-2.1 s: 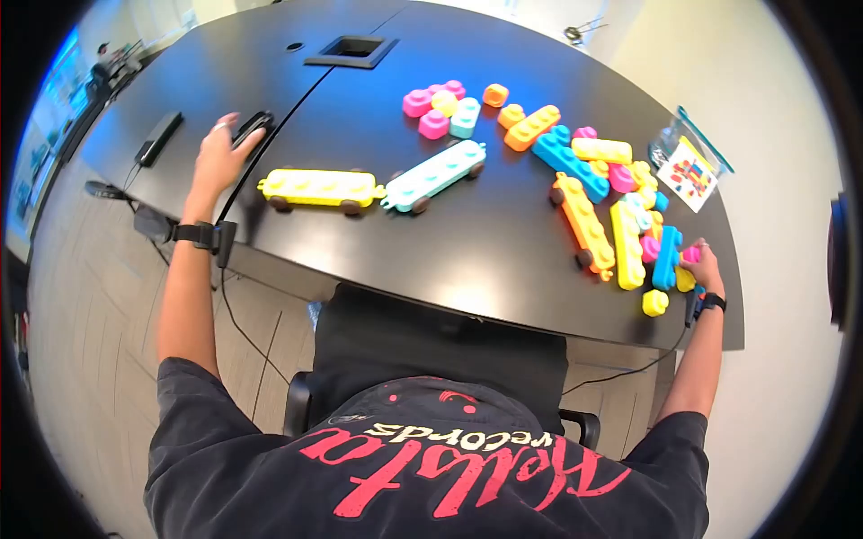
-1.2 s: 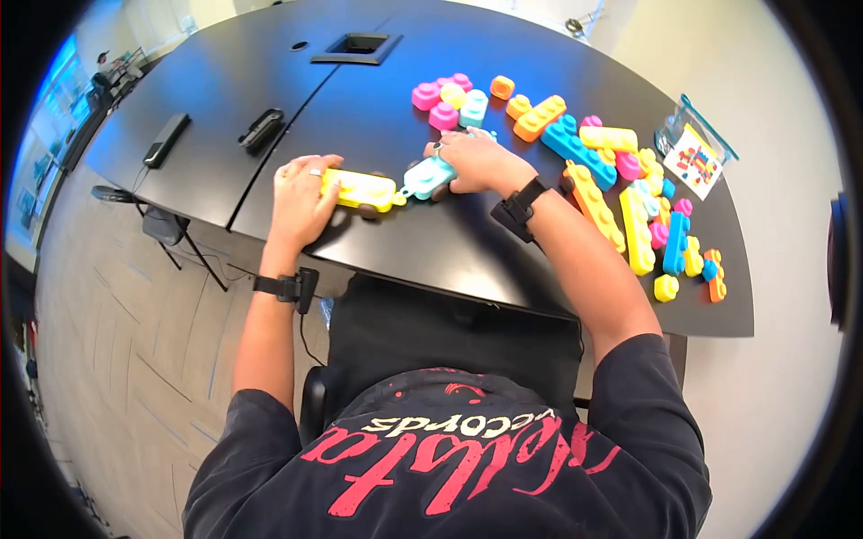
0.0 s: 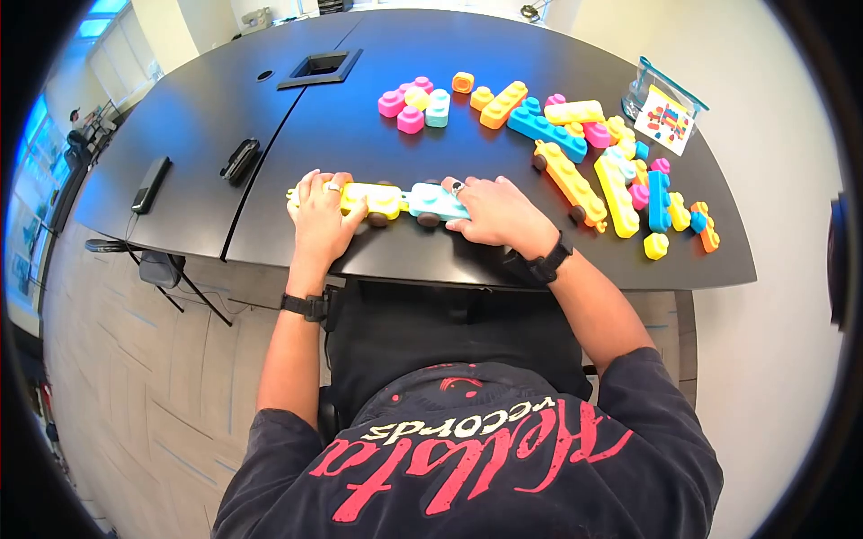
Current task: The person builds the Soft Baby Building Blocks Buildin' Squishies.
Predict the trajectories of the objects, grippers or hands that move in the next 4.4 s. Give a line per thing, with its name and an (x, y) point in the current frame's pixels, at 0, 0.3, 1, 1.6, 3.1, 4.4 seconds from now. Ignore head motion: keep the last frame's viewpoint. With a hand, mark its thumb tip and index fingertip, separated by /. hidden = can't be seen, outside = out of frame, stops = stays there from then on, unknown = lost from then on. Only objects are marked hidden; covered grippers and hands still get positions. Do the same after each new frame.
yellow wheeled train base: (348, 201) (346, 197) (326, 190) (328, 186) (339, 184) (329, 191)
light blue wheeled train base: (456, 203) (463, 203) (446, 191) (446, 191) (455, 188) (457, 185)
orange wheeled train base: (570, 185) (570, 185) (573, 185) (562, 207) (578, 208) (558, 183)
left hand: (360, 194)/(346, 177) (362, 192)/(350, 175) (339, 180)/(332, 167) (362, 182)/(335, 167) (377, 183)/(348, 166) (371, 209)/(332, 167)
right hand: (454, 219)/(450, 180) (455, 221)/(450, 182) (585, 207)/(580, 170) (576, 224)/(562, 186) (464, 198)/(433, 166) (578, 191)/(561, 164)

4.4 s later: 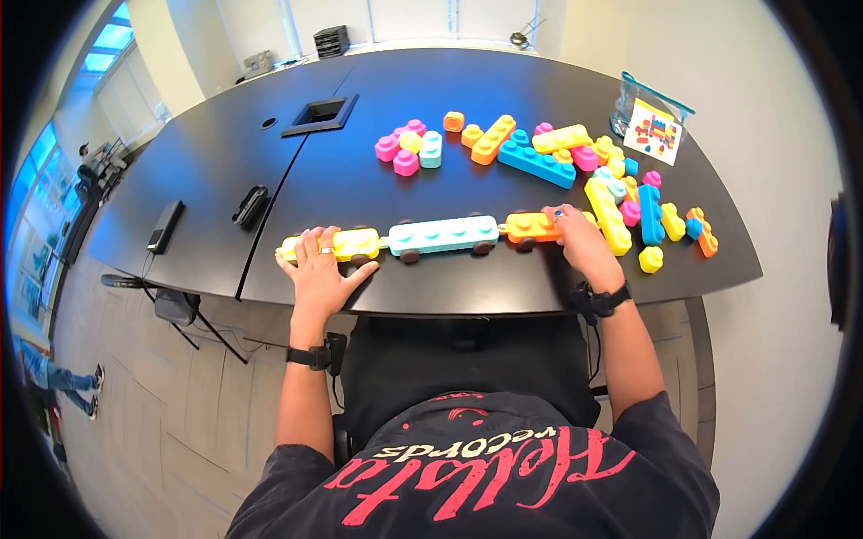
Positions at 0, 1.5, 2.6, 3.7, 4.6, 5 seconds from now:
yellow wheeled train base: (330, 247) (336, 250) (336, 250) (345, 259) (341, 259) (321, 256)
pink three-stud block: (399, 140) (399, 140) (327, 144) (345, 238) stops
pink single-stud block: (405, 163) (405, 163) (405, 163) (405, 163) (350, 157) (287, 238)
left hand: (370, 263)/(332, 225) (406, 138)/(383, 122) (318, 157)/(325, 134) (326, 244)/(333, 219) (309, 262)/(267, 220) (309, 263)/(265, 222)
right hand: (565, 232)/(548, 208) (542, 277)/(554, 212) (547, 271)/(552, 225) (429, 276)/(405, 221) (349, 156)/(344, 152) (284, 228)/(278, 220)

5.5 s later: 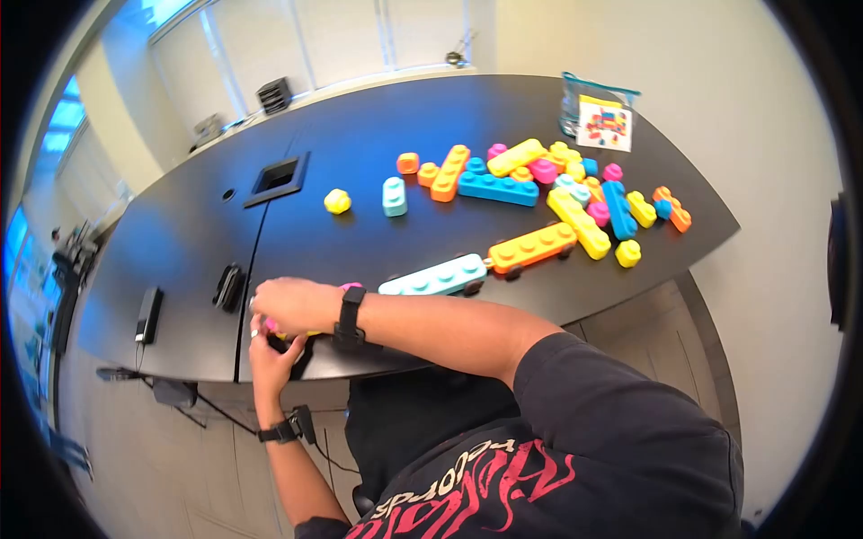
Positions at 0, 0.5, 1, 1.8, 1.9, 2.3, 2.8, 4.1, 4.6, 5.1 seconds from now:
yellow wheeled train base: (303, 333) (317, 328) (326, 328) (341, 329) (341, 329) (299, 333) (332, 327) (327, 330) (336, 332) (315, 328)
yellow single-stud block: (337, 202) (337, 202) (337, 202) (295, 216) (277, 256) (288, 301) (286, 292) stops
light blue two-stud block: (394, 197) (394, 197) (394, 197) (394, 197) (394, 197) (394, 197) (388, 201) (327, 286) stops
orange single-stud block: (407, 163) (407, 163) (407, 163) (407, 163) (407, 163) (407, 163) (407, 163) (407, 163) (368, 159) (299, 279)
left hand: (303, 335)/(263, 305) (297, 340)/(267, 294) (302, 327)/(285, 301) stops
right hand: (281, 324)/(270, 317) (545, 227)/(540, 190) (479, 212)/(467, 189) (293, 221)/(294, 212) (286, 266)/(271, 255) (297, 313)/(293, 293) (376, 198)/(380, 176) (374, 184)/(378, 172) (374, 163)/(367, 147) (304, 296)/(293, 278)

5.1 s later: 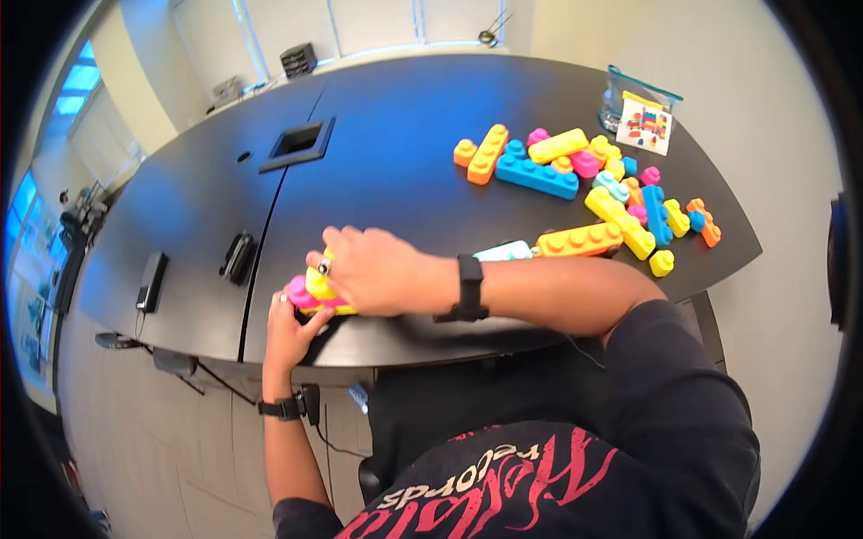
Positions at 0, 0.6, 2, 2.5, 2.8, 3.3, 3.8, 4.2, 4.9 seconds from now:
yellow wheeled train base: (337, 310) (355, 308) (344, 302) (326, 290) (333, 283) (333, 289) (336, 286) (336, 286) (329, 286)
light blue wheeled train base: (499, 255) (499, 255) (499, 255) (499, 255) (447, 258) stops
orange single-stud block: (465, 152) hidden (367, 259) (348, 231) stops
orange four-stud block: (487, 154) (487, 154) (487, 154) (487, 154) (487, 154) (487, 154) (433, 135) (432, 240) (441, 242)
left hand: (330, 309)/(308, 283) (331, 307)/(312, 286) (327, 302)/(310, 284) (307, 289)/(269, 262) (305, 289)/(271, 270) (300, 300)/(274, 275) (301, 299)/(277, 275) (301, 298)/(278, 277) (300, 299)/(285, 290)
right hand: (336, 278)/(325, 257) (406, 141)/(418, 128) (376, 281)/(379, 241) (368, 271)/(383, 188) (489, 281)/(484, 230) (520, 184)/(509, 166) (442, 147)/(431, 124) (415, 252)/(407, 218) (455, 251)/(432, 214)

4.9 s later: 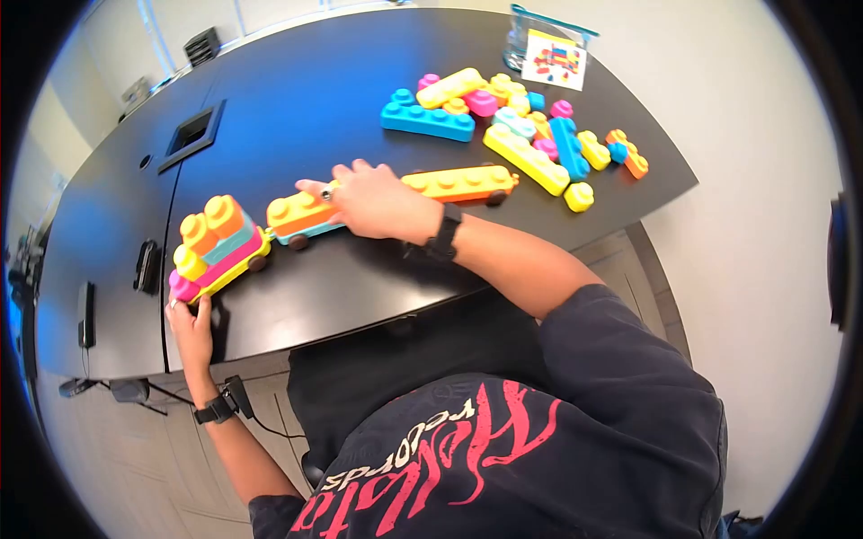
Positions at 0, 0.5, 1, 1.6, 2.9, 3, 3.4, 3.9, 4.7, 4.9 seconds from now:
blue single-stud block: (618, 152) (618, 152) (614, 150) (288, 193) (272, 209) stops
yellow three-stud block: (449, 88) (449, 88) (449, 88) (449, 88) (449, 88) (449, 88) (449, 88) (443, 92) (329, 183) (327, 186)
left hand: (204, 295)/(190, 289) (197, 289)/(174, 270) (197, 291)/(171, 269) (205, 294)/(175, 277) (203, 293)/(182, 277) (205, 294)/(186, 277) (198, 292)/(178, 279) (201, 297)/(183, 285) (204, 296)/(183, 280) (203, 297)/(181, 279)
right hand: (334, 215)/(305, 180) (422, 130)/(428, 118) (619, 160)/(611, 138) (294, 215)/(277, 178) (282, 225)/(268, 190) (286, 226)/(267, 189) (314, 176)/(311, 121) (466, 81)/(449, 69) (353, 190)/(315, 165) (364, 191)/(318, 167)

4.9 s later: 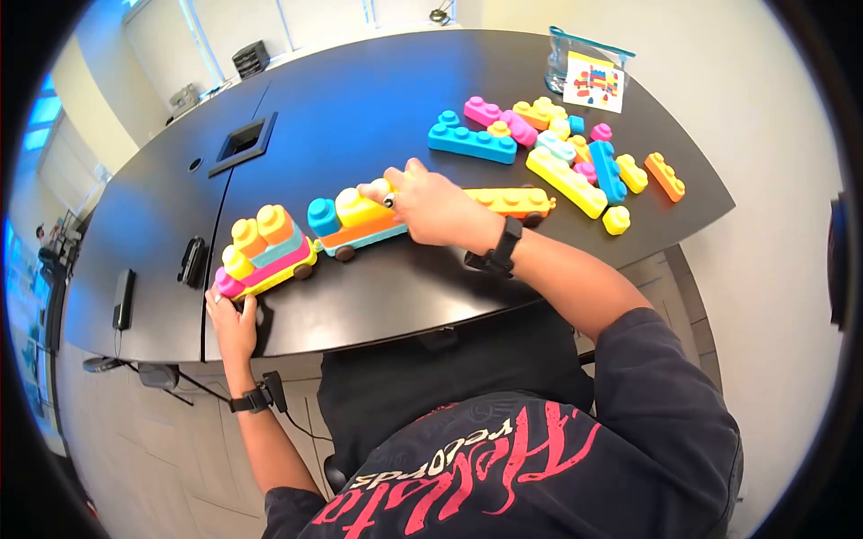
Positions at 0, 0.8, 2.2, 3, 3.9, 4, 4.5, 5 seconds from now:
yellow three-stud block: (374, 202) (385, 209) stops
pink two-stud block: (519, 128) (519, 128) (410, 103) (328, 217) (337, 207) stops
pink two-stud block: (483, 110) (483, 110) (483, 110) (483, 110) (434, 80) (402, 117) (396, 191) (403, 203)
left hand: (248, 296)/(228, 277) (248, 291)/(219, 263) (248, 292)/(215, 267) (249, 292)/(219, 268) (247, 296)/(225, 274) (246, 295)/(225, 273) (247, 292)/(221, 268) (245, 289)/(211, 265)
right hand: (409, 208)/(366, 184) (404, 217)/(373, 192) (412, 113)/(412, 85) (339, 232)/(308, 205) (439, 90)/(424, 65) (416, 130)/(388, 104) (410, 202)/(374, 172) (410, 221)/(374, 184)

